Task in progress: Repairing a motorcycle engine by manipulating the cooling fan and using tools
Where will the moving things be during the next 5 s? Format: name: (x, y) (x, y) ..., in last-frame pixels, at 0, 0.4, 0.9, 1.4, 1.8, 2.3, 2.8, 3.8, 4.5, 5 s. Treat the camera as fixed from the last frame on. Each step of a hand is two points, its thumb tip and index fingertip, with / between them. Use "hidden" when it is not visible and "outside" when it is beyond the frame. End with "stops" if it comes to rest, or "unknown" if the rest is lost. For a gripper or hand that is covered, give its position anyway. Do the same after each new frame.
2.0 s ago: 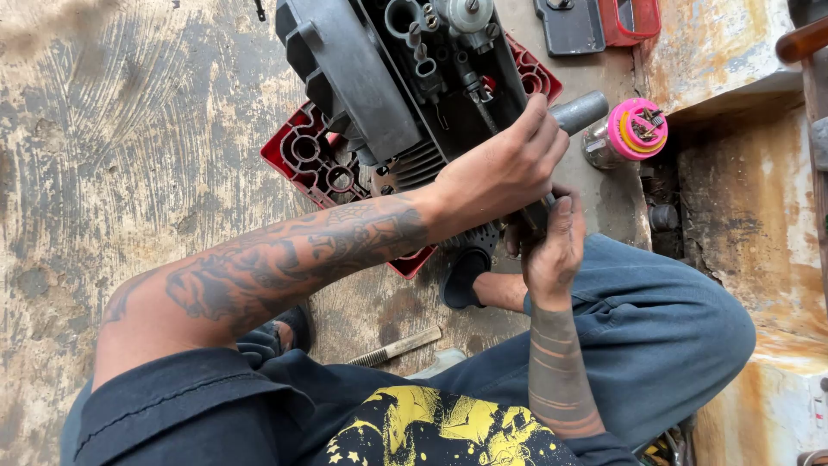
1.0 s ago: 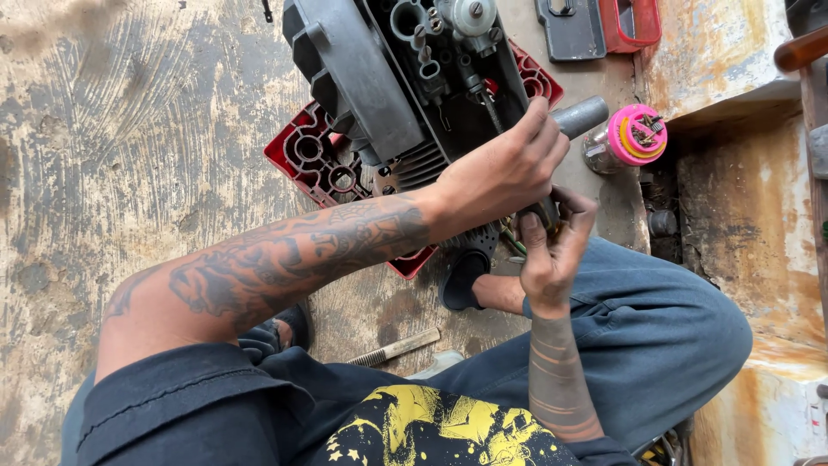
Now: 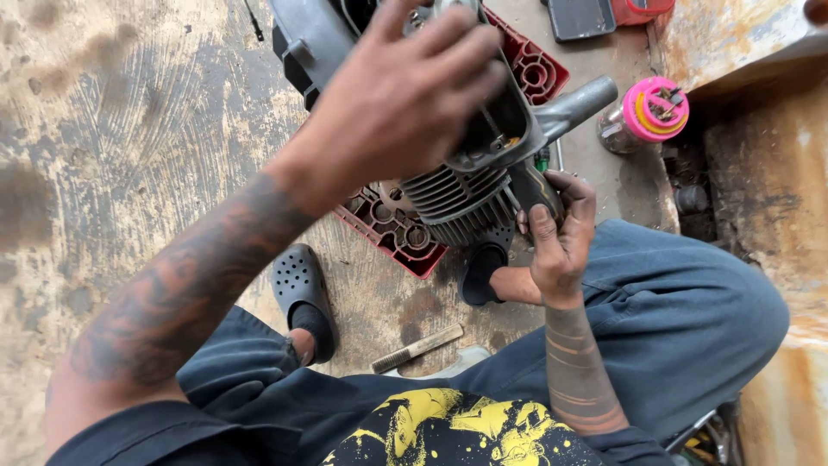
left hand: (458, 89)/(489, 57) (462, 85)/(461, 75) (458, 77)/(465, 72) (457, 80)/(468, 78) (458, 82)/(480, 73) (458, 78)/(470, 73) (470, 83)/(468, 83) (477, 81)/(472, 83) (482, 86)/(481, 83) (496, 81)/(503, 72)
right hand: (537, 208)/(549, 176) (534, 207)/(550, 176) (536, 205)/(551, 174) (584, 176)/(542, 168) (537, 213)/(556, 180) (546, 222)/(565, 164) (574, 195)/(538, 175) (566, 186)/(540, 173) (586, 178)/(551, 170) (534, 205)/(557, 173)

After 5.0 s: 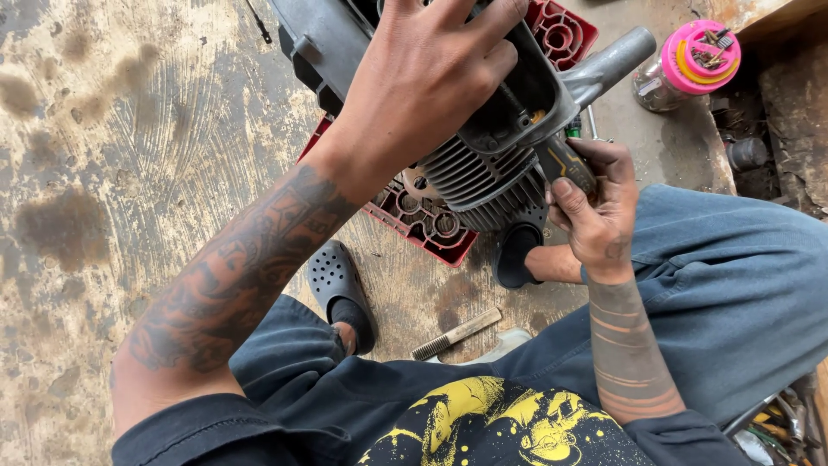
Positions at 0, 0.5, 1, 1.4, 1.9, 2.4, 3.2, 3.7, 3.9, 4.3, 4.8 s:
left hand: (492, 58)/(498, 47) (489, 55)/(495, 44) (491, 48)/(489, 45) (484, 65)/(482, 59) (485, 58)/(501, 32) (480, 68)/(486, 55) (488, 58)/(491, 53) (493, 55)/(506, 37) (494, 54)/(504, 36) (501, 59)/(502, 46) (492, 51)/(494, 46)
right hand: (556, 184)/(578, 145) (556, 183)/(578, 148) (597, 164)/(581, 145) (600, 145)/(574, 140) (546, 184)/(582, 140) (558, 186)/(583, 146) (553, 189)/(585, 154) (553, 188)/(583, 152) (549, 190)/(582, 154) (549, 192)/(584, 158) (569, 184)/(577, 153)

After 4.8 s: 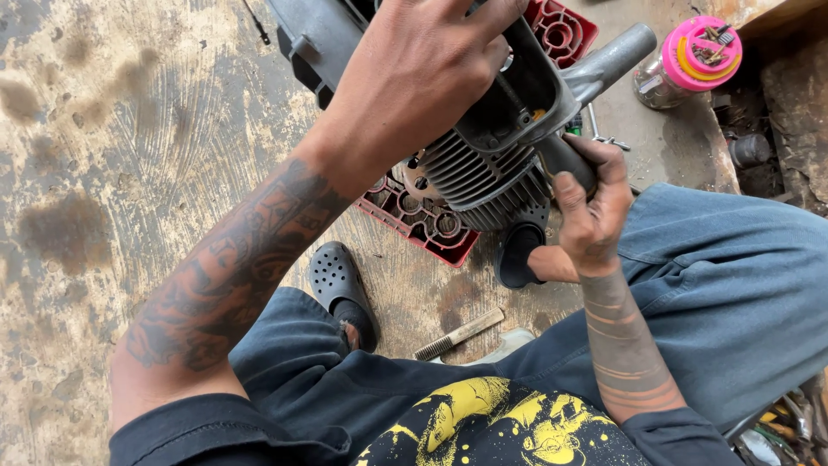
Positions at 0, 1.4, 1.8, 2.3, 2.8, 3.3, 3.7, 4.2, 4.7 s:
black and yellow screwdriver: (561, 162) (570, 162) (570, 165) (575, 164) (592, 157) (577, 173) (573, 174) (573, 178) (572, 182)
left hand: (483, 44)/(485, 39) (541, 233)/(549, 205) (549, 179)/(550, 171) (558, 153)/(560, 176) (562, 154)/(562, 180) (550, 156)/(556, 181) (546, 161)/(559, 172) (546, 162)/(559, 184) (546, 162)/(556, 192)
right hand: (563, 176)/(570, 145) (596, 172)/(586, 138) (625, 152)/(574, 139) (632, 139)/(580, 142) (603, 166)/(607, 140) (563, 186)/(583, 141) (561, 191)/(575, 147) (554, 195)/(572, 152) (553, 196)/(573, 151)

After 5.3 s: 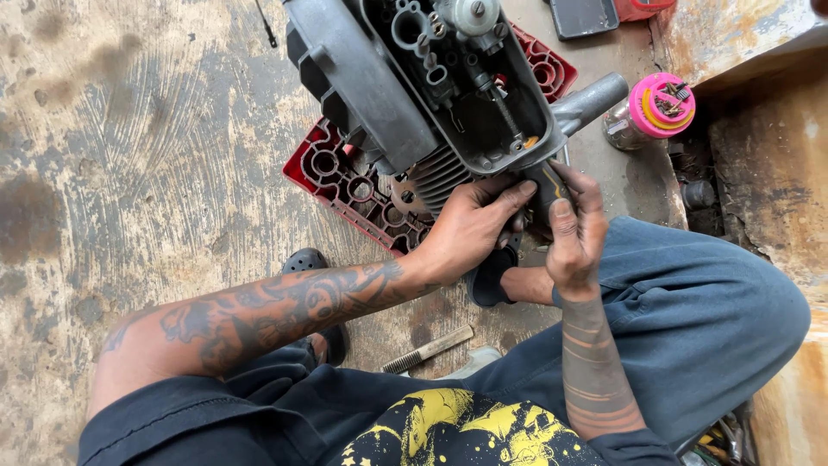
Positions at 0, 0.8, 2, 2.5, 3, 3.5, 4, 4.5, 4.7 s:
left hand: (523, 180)/(532, 193) (547, 186)/(547, 186) (542, 185)/(546, 200) (537, 187)/(544, 194) (538, 188)/(544, 192) (539, 188)/(543, 192) (538, 187)/(543, 193) (527, 186)/(532, 191) (527, 186)/(533, 193)
right hand: (561, 203)/(553, 168) (580, 196)/(571, 163) (589, 198)/(569, 172) (565, 209)/(575, 174) (557, 208)/(569, 172) (556, 210)/(571, 174) (559, 209)/(573, 171) (590, 194)/(561, 177) (545, 210)/(563, 168)

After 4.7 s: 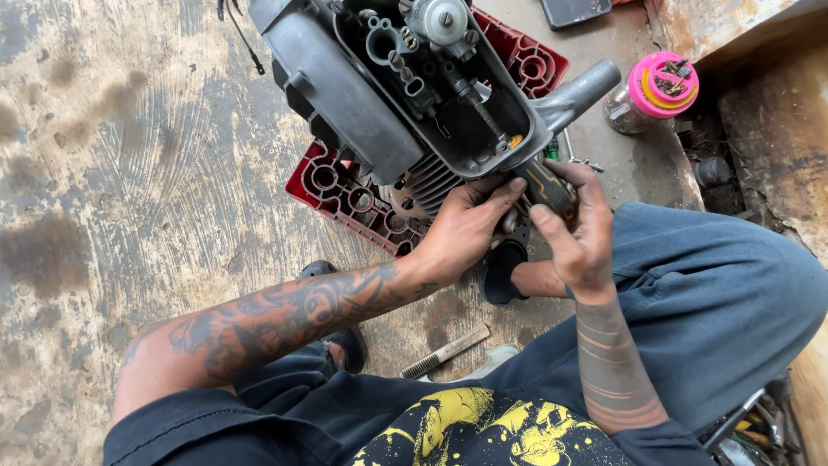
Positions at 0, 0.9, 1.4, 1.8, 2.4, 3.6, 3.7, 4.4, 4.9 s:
black and yellow screwdriver: (543, 184) (553, 184) (548, 180) (557, 184) (560, 184) (542, 187) (544, 185) (543, 181) (551, 176)
right hand: (533, 204)/(548, 161) (523, 204)/(542, 166) (555, 187)/(546, 155) (512, 203)/(535, 165) (521, 205)/(537, 172) (528, 190)/(537, 152) (523, 189)/(534, 150) (538, 195)/(545, 169) (521, 194)/(529, 161)

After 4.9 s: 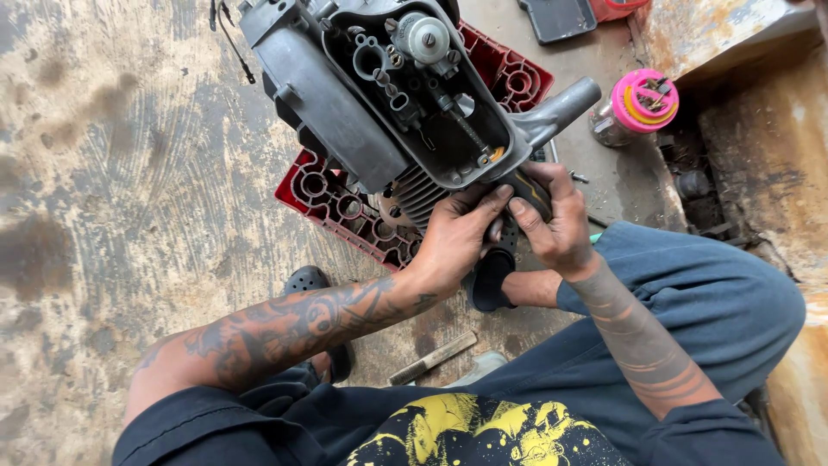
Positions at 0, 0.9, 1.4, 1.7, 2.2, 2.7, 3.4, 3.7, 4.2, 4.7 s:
black and yellow screwdriver: (528, 192) (556, 193) (528, 183) (522, 188) (444, 387) (305, 372) (291, 344) stops
left hand: (502, 190)/(508, 194) (380, 82)/outside (376, 95)/(363, 20) (368, 101)/(354, 23) (226, 203)/(192, 160) (147, 385)/(109, 336) (160, 395)/(139, 334) (183, 317)/(173, 248) (363, 121)/(290, 33) (382, 114)/(300, 27)
right hand: (507, 200)/(515, 167) (521, 197)/(542, 176) (522, 208)/(541, 188) (525, 213)/(542, 193) (529, 310)/(524, 278) (402, 315)/(393, 308) (330, 274)/(331, 270) (329, 322)/(320, 303) (383, 40)/(373, 30) (338, 20)/(326, 10)

